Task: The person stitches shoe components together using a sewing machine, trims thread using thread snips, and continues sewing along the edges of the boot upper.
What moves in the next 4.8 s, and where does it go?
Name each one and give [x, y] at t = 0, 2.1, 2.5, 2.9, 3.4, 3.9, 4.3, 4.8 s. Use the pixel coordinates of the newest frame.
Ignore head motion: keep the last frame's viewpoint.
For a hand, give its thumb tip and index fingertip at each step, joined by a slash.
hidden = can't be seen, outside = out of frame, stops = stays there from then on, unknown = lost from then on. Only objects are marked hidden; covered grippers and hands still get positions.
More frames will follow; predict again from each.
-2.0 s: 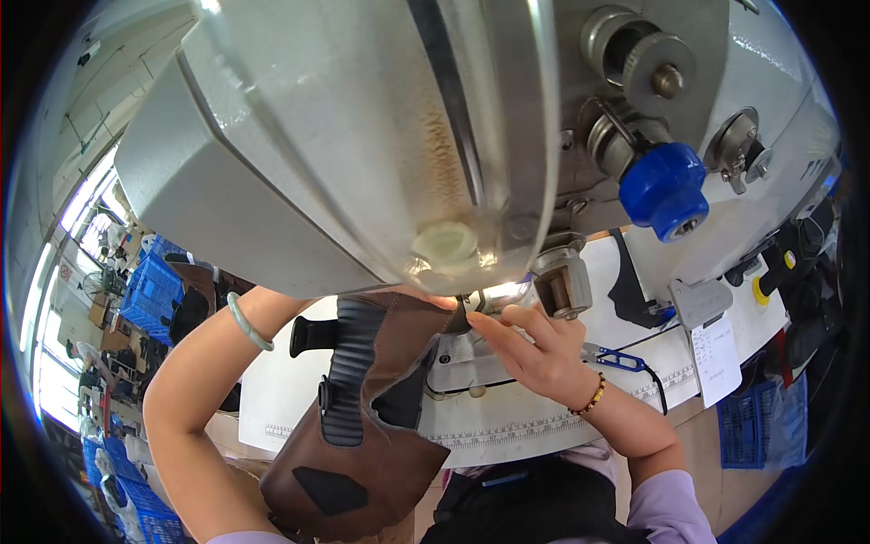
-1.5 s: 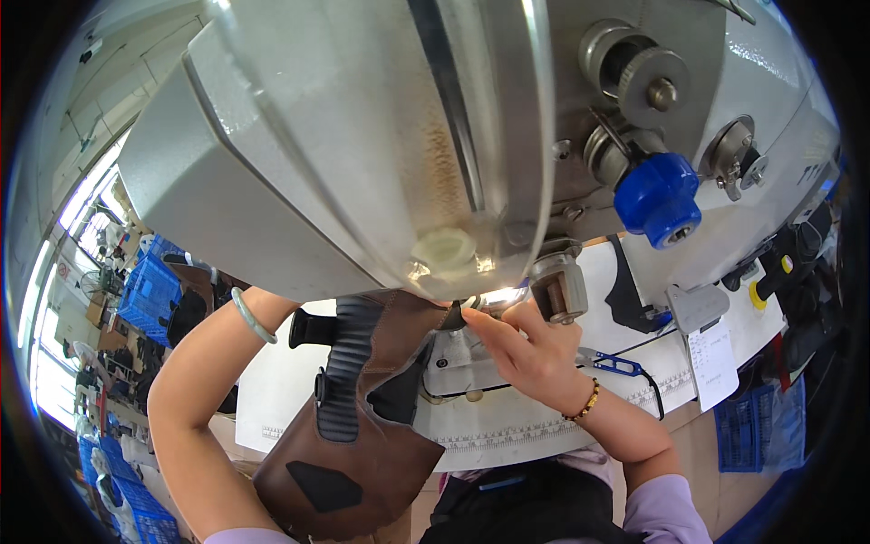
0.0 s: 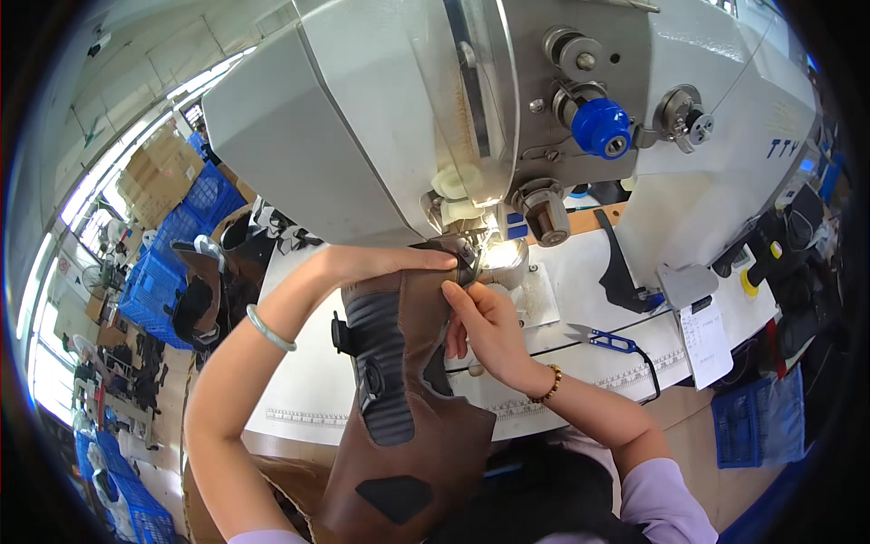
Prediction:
brown leather boot upper with black panels: [405, 397] [459, 399] [450, 393] [446, 387] [450, 383] [476, 386] [506, 381] [533, 362]
left hand: [451, 260]/[444, 257] [454, 275]/[458, 256] [446, 269]/[449, 253] [445, 263]/[449, 243] [441, 267]/[447, 238] [441, 263]/[451, 254] [447, 271]/[453, 264] [452, 274]/[455, 270]
right hand: [450, 289]/[453, 320] [476, 370]/[488, 370] [465, 363]/[480, 365] [461, 358]/[477, 358] [464, 354]/[478, 353] [487, 348]/[505, 352] [504, 343]/[538, 338] [533, 326]/[558, 325]

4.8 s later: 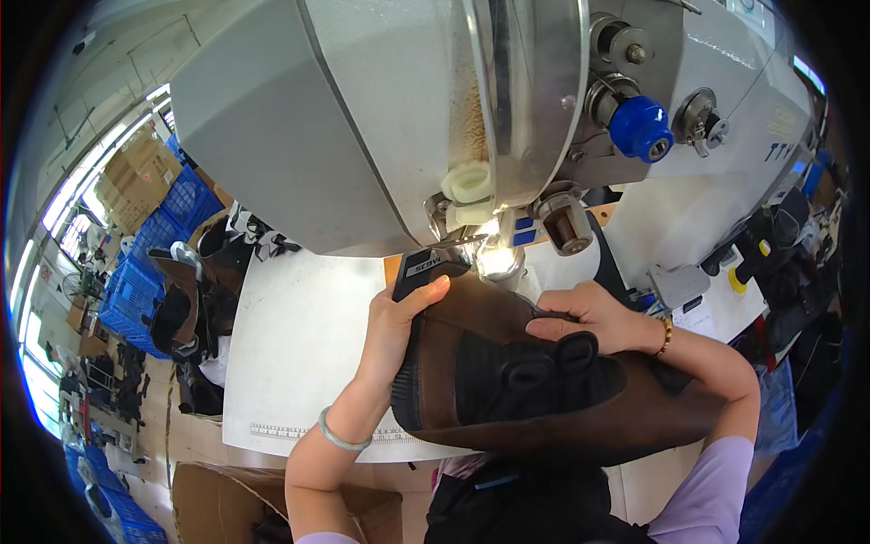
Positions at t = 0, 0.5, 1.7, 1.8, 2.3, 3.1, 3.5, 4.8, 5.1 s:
brown leather boot upper with black panels: [533, 370] [543, 363] [553, 344] [551, 345] [539, 352] [517, 371] [492, 371] [454, 374] [457, 367]
left hand: [445, 280]/[447, 276] [442, 275]/[446, 271] [454, 283]/[442, 274] [454, 282]/[441, 274] [446, 275]/[440, 269] [518, 415]/[431, 324] [520, 387]/[438, 316] [414, 374]/[360, 330] [410, 371]/[362, 331]
right hand: [532, 333]/[557, 330] [537, 328]/[565, 317] [541, 306]/[565, 296] [539, 305]/[564, 298] [531, 309]/[552, 310] [514, 322]/[529, 329] [502, 326]/[511, 331] [476, 310]/[480, 324] [476, 303]/[483, 319]

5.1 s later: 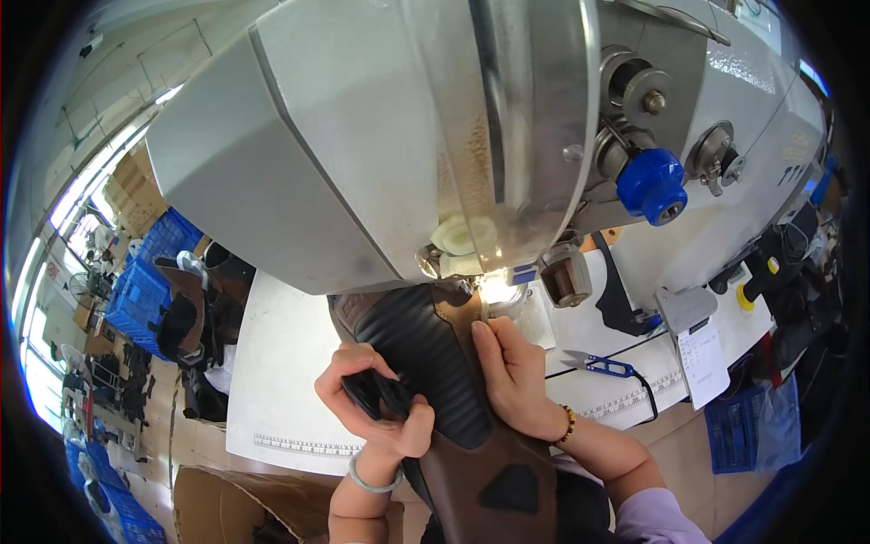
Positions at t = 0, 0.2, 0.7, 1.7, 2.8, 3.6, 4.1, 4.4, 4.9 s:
brown leather boot upper with black panels: [455, 394] [450, 391] [457, 386] [472, 382] [444, 378] [421, 369] [401, 365] [392, 360] [382, 356]
left hand: [408, 396]/[360, 360] [404, 387]/[354, 346] [407, 377]/[354, 340] [423, 367]/[367, 328] [383, 324]/[333, 266] [370, 272]/[375, 266] [342, 287]/[337, 269] [334, 250]/[323, 228] [456, 441]/[444, 400]
right hand: [477, 330]/[484, 345] [475, 324]/[481, 340] [475, 334]/[487, 344] [489, 327]/[492, 331] [479, 330]/[485, 331] [478, 329]/[484, 330] [494, 323]/[505, 343] [518, 262]/[520, 275] [509, 254]/[497, 255]

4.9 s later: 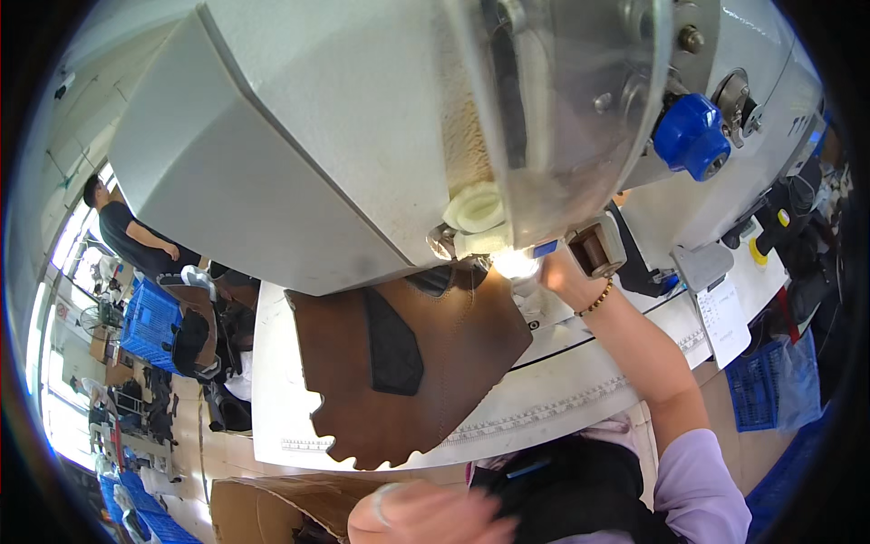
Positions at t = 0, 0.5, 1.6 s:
brown leather boot upper with black panels: [405, 347] [386, 337] [375, 322]
left hand: [490, 426]/[474, 386] [493, 341]/[502, 289] [476, 340]/[500, 289]

